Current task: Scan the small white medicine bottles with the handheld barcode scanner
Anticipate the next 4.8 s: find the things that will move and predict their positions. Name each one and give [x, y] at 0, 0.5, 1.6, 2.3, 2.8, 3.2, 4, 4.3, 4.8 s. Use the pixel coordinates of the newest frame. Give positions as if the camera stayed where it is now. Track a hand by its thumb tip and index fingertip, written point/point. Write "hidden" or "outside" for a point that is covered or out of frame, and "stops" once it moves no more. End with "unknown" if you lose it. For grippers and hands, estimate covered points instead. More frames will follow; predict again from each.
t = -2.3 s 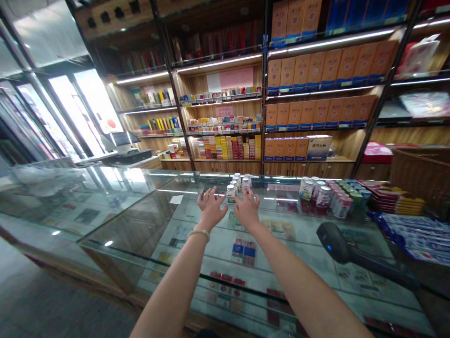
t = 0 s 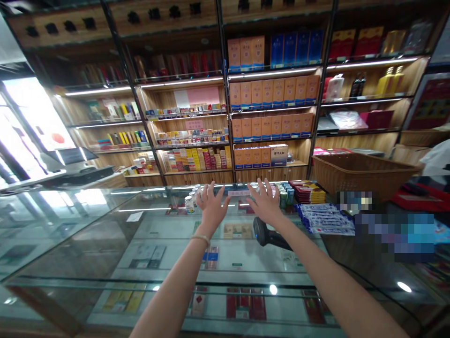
left hand: [228, 198]/[224, 188] [242, 194]/[238, 186] [251, 203]/[248, 193] [250, 203]/[248, 193] [249, 203]/[247, 193] [249, 203]/[247, 194] [258, 207]/[254, 206] stops
right hand: [249, 199]/[248, 185] [264, 197]/[264, 184] [267, 202]/[268, 190] [263, 196]/[264, 186] [265, 195]/[265, 192] [265, 197]/[265, 195] [258, 192]/[258, 189] [257, 190]/[256, 184] [261, 211]/[263, 185]

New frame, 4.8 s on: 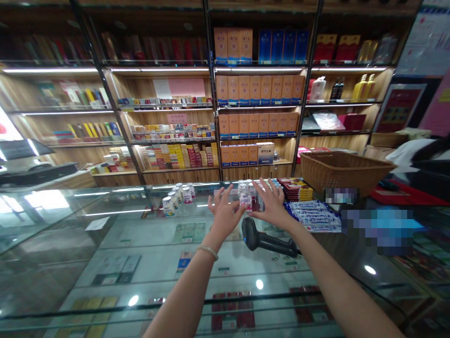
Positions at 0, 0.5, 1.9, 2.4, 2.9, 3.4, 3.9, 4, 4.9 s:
left hand: [244, 206]/[242, 210] [247, 207]/[246, 208] [242, 212]/[241, 207] [245, 213]/[240, 195] [239, 209]/[238, 197] [243, 211]/[238, 196] [241, 210]/[239, 200] [239, 207]/[235, 196] [235, 208]/[233, 197]
right hand: [250, 212]/[252, 184] [252, 211]/[256, 187] [261, 204]/[258, 198] [261, 204]/[261, 196] [260, 204]/[259, 198] [261, 204]/[259, 200] [259, 203]/[257, 197] [258, 204]/[256, 190] [258, 246]/[261, 234]

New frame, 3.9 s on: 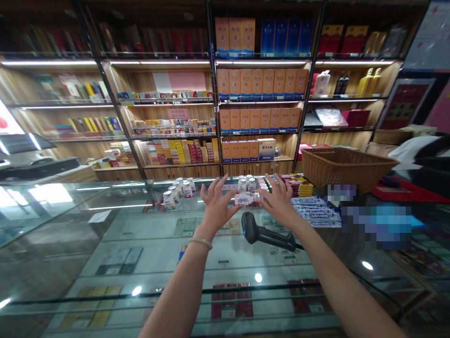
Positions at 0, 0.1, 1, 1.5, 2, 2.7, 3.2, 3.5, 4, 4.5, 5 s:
black handheld barcode scanner: [264, 234] [264, 234] [260, 229] [269, 219] [266, 222] [267, 218] [261, 230] [260, 235] [265, 238] stops
right hand: [259, 198]/[256, 192] [257, 198]/[255, 185] [256, 240]/[260, 228] [267, 233]/[261, 213] [266, 238]/[261, 218] [267, 229]/[264, 216] [262, 238]/[262, 228] [260, 245]/[260, 232] [255, 196]/[253, 183] [256, 199]/[255, 193] [257, 194]/[256, 198]

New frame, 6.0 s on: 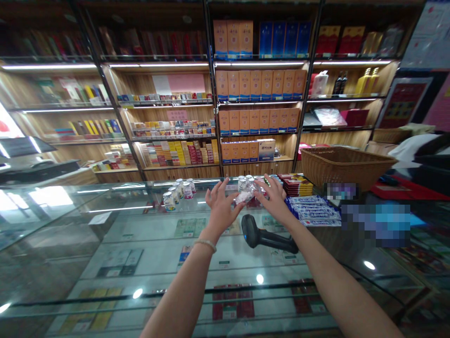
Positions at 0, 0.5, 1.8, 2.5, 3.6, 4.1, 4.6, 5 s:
white bottle with pink label: [246, 196] [251, 199] [246, 195] [204, 190] [184, 218] [181, 219] [182, 216] [182, 207]
left hand: [243, 203]/[240, 196] [249, 210]/[244, 197] [245, 204]/[242, 205] [205, 201]/[201, 201] [185, 228]/[182, 226] [180, 226]/[176, 209] [178, 223]/[180, 207] [177, 214]/[181, 200]
right hand: [255, 191]/[254, 185] [255, 190]/[256, 189] [251, 196]/[253, 195] [210, 193]/[212, 193] [192, 220]/[193, 219] [195, 223]/[190, 207] [195, 220]/[189, 207] [194, 212]/[188, 200]

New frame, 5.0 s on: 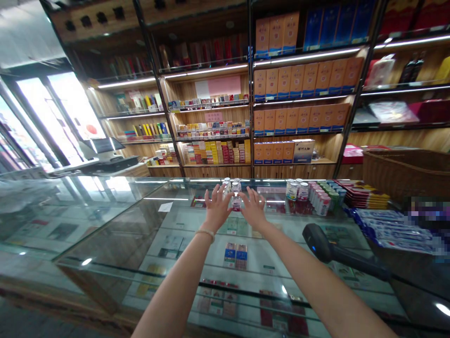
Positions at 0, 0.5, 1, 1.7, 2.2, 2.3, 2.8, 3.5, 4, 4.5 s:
white bottle with pink label: [236, 202] [235, 196] [235, 195] [235, 194] stops
left hand: [230, 208]/[233, 195] [229, 199]/[233, 190] [228, 196]/[233, 188] [229, 199]/[233, 186] [229, 201]/[231, 182] [229, 201]/[231, 182] [230, 195]/[228, 177] [252, 188]/[248, 171] [284, 189]/[279, 172] [296, 193]/[290, 178]
right hand: [244, 208]/[239, 195] [243, 201]/[237, 190] [242, 198]/[237, 188] [242, 199]/[237, 187] [239, 201]/[238, 183] [239, 200]/[238, 183] [246, 194]/[248, 175] [273, 192]/[271, 175] [306, 196]/[304, 178] [321, 202]/[318, 185]

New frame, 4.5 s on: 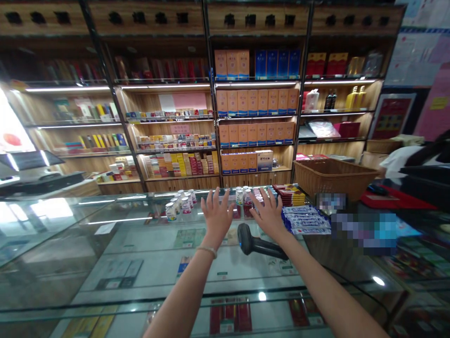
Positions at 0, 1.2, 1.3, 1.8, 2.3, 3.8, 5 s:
white bottle with yellow-green label: [239, 196] [239, 196] [239, 196] [239, 196] [239, 196] [242, 209] [247, 205]
left hand: [231, 204]/[228, 191] [230, 207]/[227, 194] [229, 203]/[226, 191] [235, 199]/[230, 189] [240, 204]/[234, 194] [239, 212]/[238, 215] [251, 216]/[244, 205]
right hand: [252, 209]/[250, 195] [251, 208]/[249, 195] [249, 203]/[248, 191] [244, 195]/[242, 187] [243, 195]/[240, 189] [244, 208]/[242, 203] [251, 196]/[249, 194]

